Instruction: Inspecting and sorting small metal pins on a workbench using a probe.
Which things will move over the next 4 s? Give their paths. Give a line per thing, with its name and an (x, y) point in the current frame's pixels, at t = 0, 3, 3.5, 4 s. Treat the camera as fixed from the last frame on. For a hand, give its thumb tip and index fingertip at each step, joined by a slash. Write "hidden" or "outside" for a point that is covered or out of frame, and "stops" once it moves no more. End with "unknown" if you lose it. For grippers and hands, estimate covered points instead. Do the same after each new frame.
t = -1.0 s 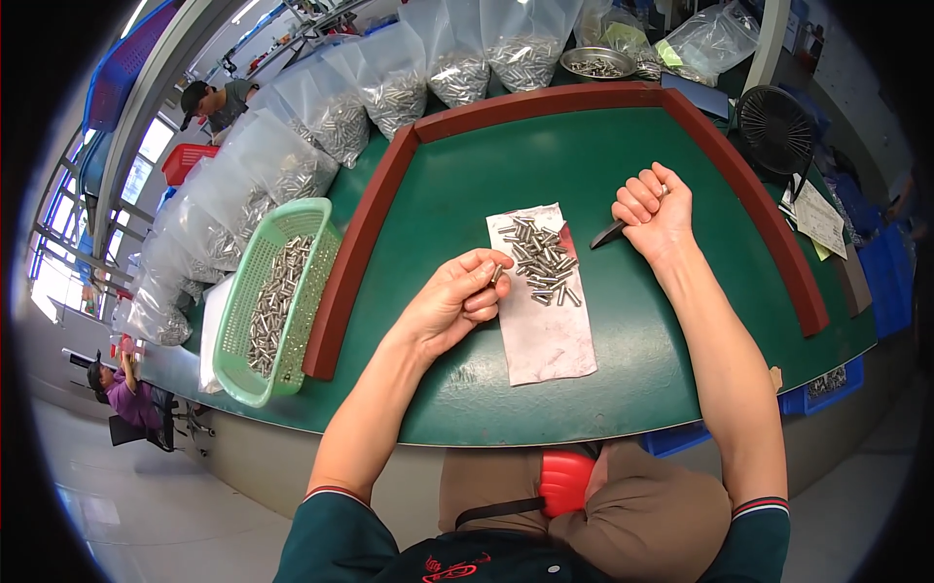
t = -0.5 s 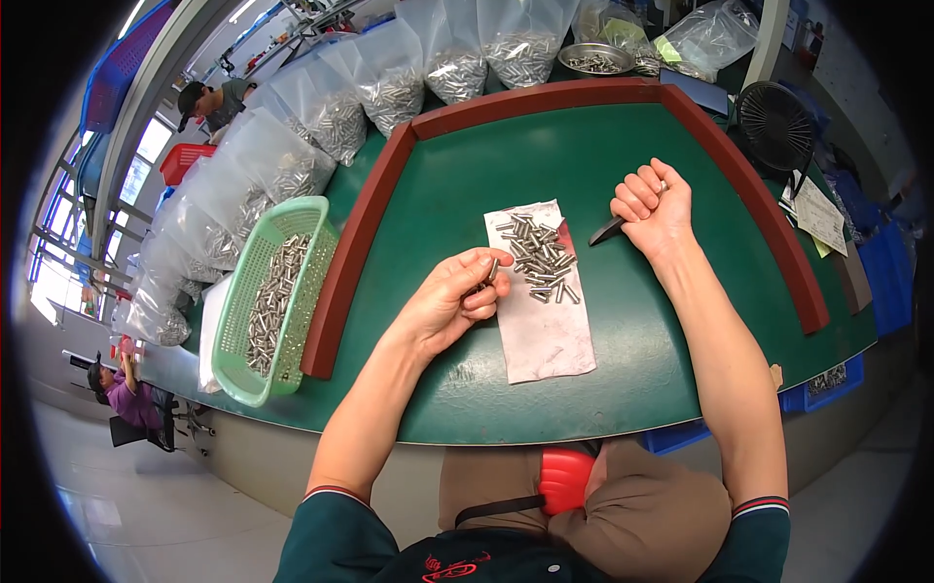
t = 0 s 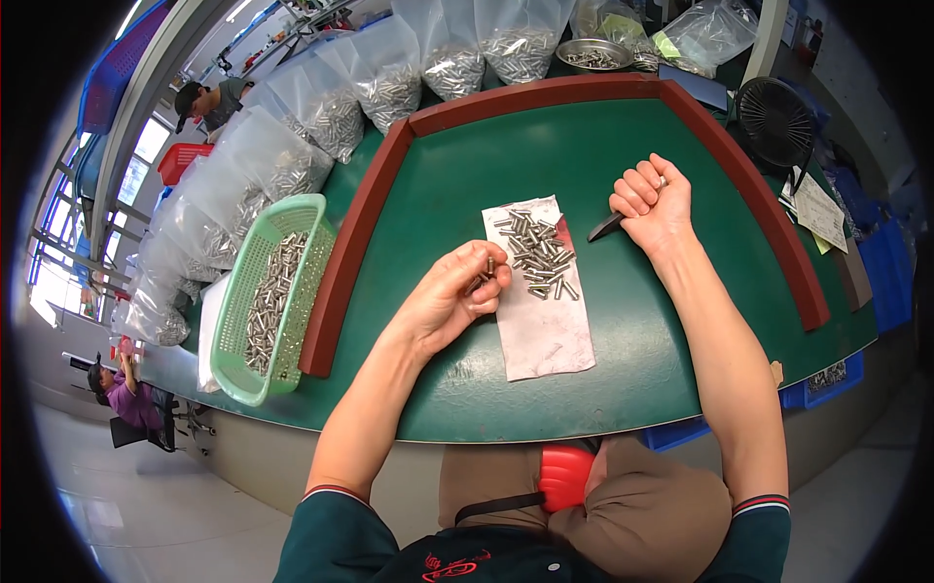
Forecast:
small bunch of metal pins: (487, 270) (530, 300) (516, 273) (515, 272)
left hand: (483, 250)/(499, 258) (538, 311)/(523, 298) (506, 274)/(510, 269) (507, 273)/(517, 268)

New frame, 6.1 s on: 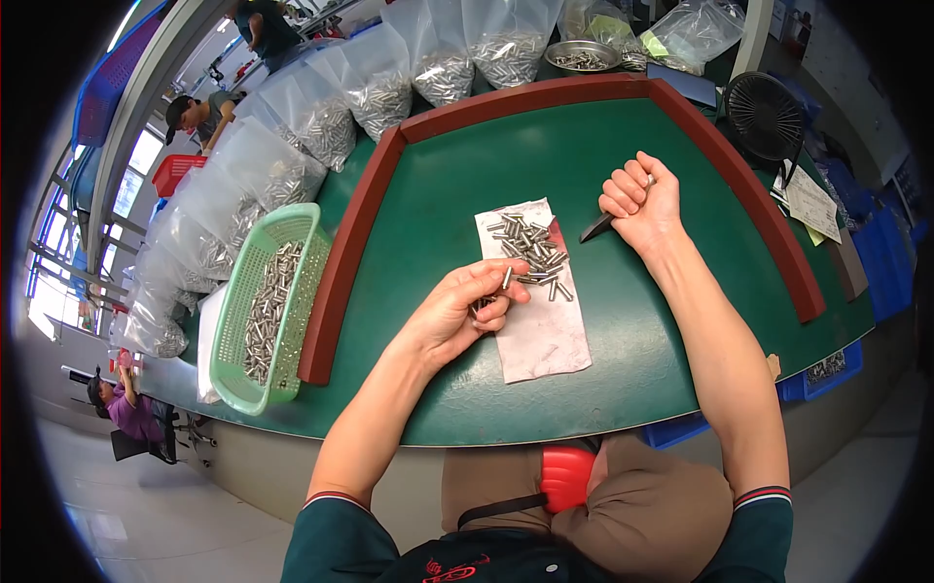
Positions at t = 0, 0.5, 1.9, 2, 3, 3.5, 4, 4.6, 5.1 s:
black metal probe tool: hidden hidden (606, 220) (601, 226) (548, 288) (547, 287) (545, 286) (539, 287) (580, 247)
small bunch of metal pins: (505, 280) hidden (499, 264) (495, 265) (526, 299) (525, 300) (523, 300) (518, 298) (478, 262)
left hand: (497, 267)/(517, 270) (550, 308)/(547, 288) (489, 258)/(501, 258) (487, 257)/(501, 259) (514, 304)/(504, 303) (514, 303)/(504, 303) (514, 305)/(502, 304) (505, 302)/(497, 302) (469, 255)/(484, 261)

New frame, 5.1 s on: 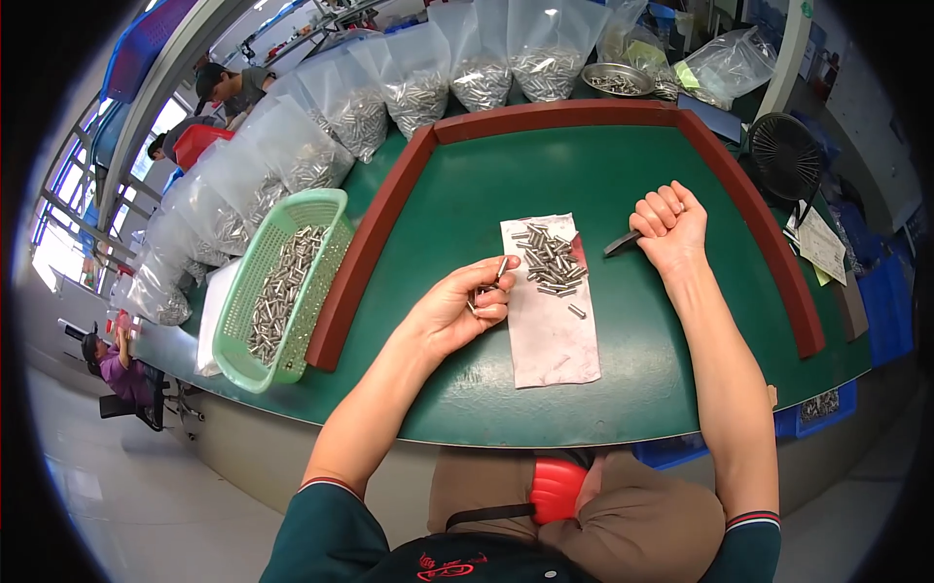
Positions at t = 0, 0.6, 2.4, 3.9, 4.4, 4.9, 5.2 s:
black metal probe tool: (599, 266) (630, 240) hidden hidden hidden (624, 242) (613, 250)
left hand: (493, 261)/(506, 269) (291, 223)/(278, 218) (526, 271)/(541, 274) (529, 276)/(540, 285) (567, 307)/(559, 296) (532, 272)/(536, 272) (533, 269)/(543, 271)

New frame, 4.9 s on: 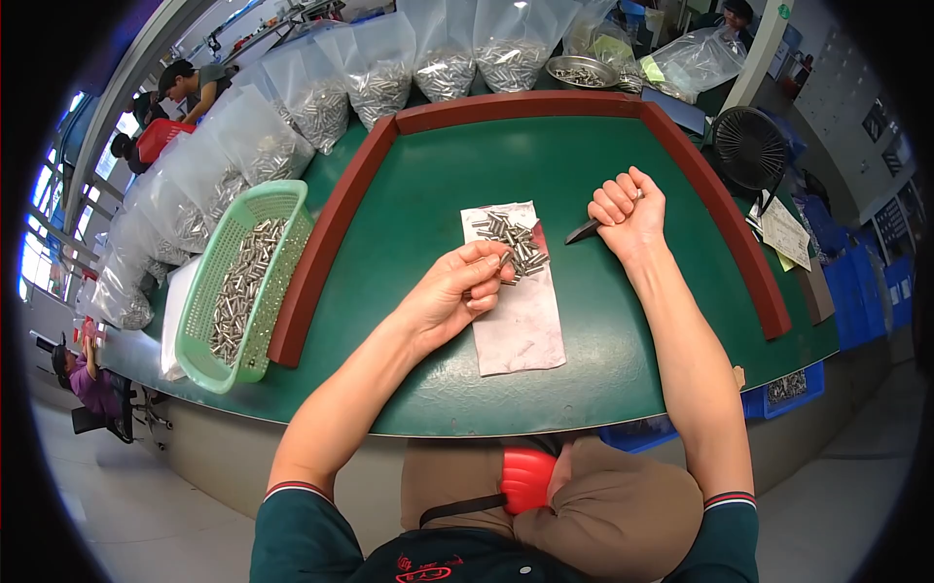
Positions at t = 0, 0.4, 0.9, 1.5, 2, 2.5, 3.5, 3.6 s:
black metal probe tool: (588, 229) (578, 237) (559, 251) (529, 285) (525, 287) (537, 254) (417, 420) (441, 413)
small bunch of metal pins: (505, 259) (504, 263) (503, 277) (501, 294) (502, 296) (499, 295) hidden hidden
left hand: (498, 257)/(502, 257) (498, 255)/(509, 257) (500, 293)/(489, 289) (494, 298)/(482, 296) (493, 300)/(480, 300) (487, 298)/(480, 296) (502, 287)/(497, 286) (503, 287)/(497, 286)

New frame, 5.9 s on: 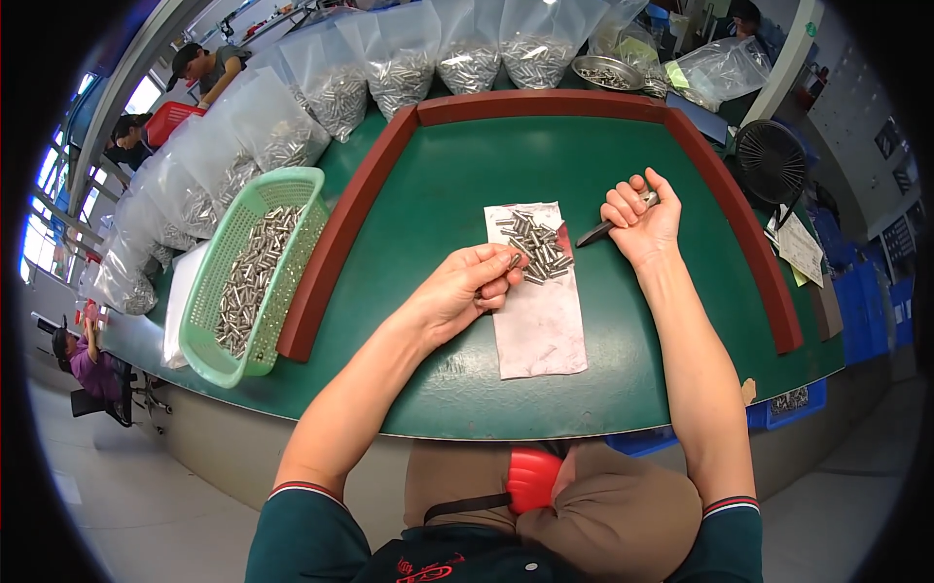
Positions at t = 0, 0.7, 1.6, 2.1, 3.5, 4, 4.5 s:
small bunch of metal pins: (514, 262) hidden (513, 266) hidden (478, 264) (486, 270) (524, 269)
left hand: (509, 252)/(519, 265) (538, 292)/(528, 280) (510, 253)/(522, 264) (524, 281)/(523, 263) (516, 256)/(507, 265) (519, 265)/(511, 270) (520, 267)/(522, 268)

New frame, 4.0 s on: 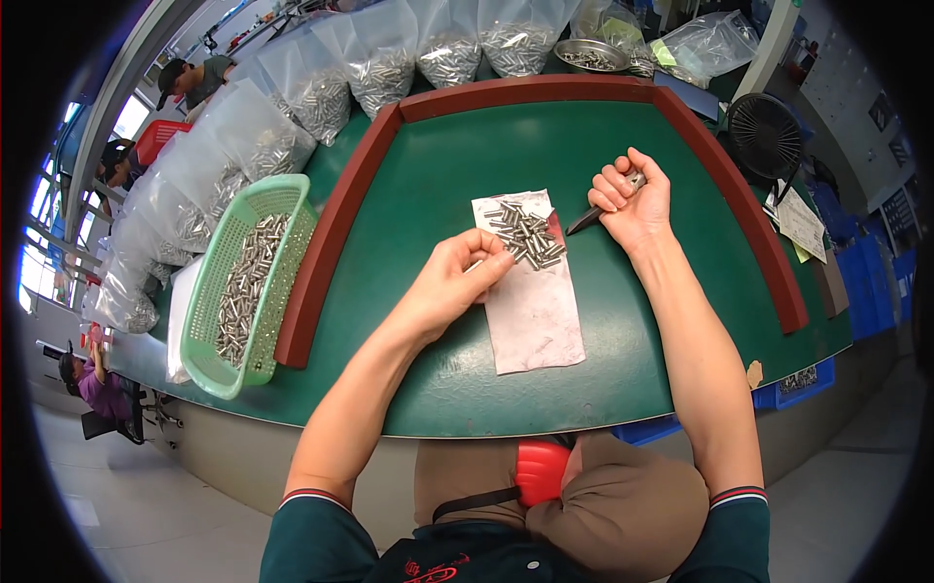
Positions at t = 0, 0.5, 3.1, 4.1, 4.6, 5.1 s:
small bunch of metal pins: (476, 264) (515, 260) (500, 251) (497, 243) stops
left hand: (510, 257)/(502, 262) (510, 259)/(513, 259) (495, 243)/(504, 248) (491, 241)/(492, 249) (488, 240)/(491, 242) (486, 238)/(499, 244)

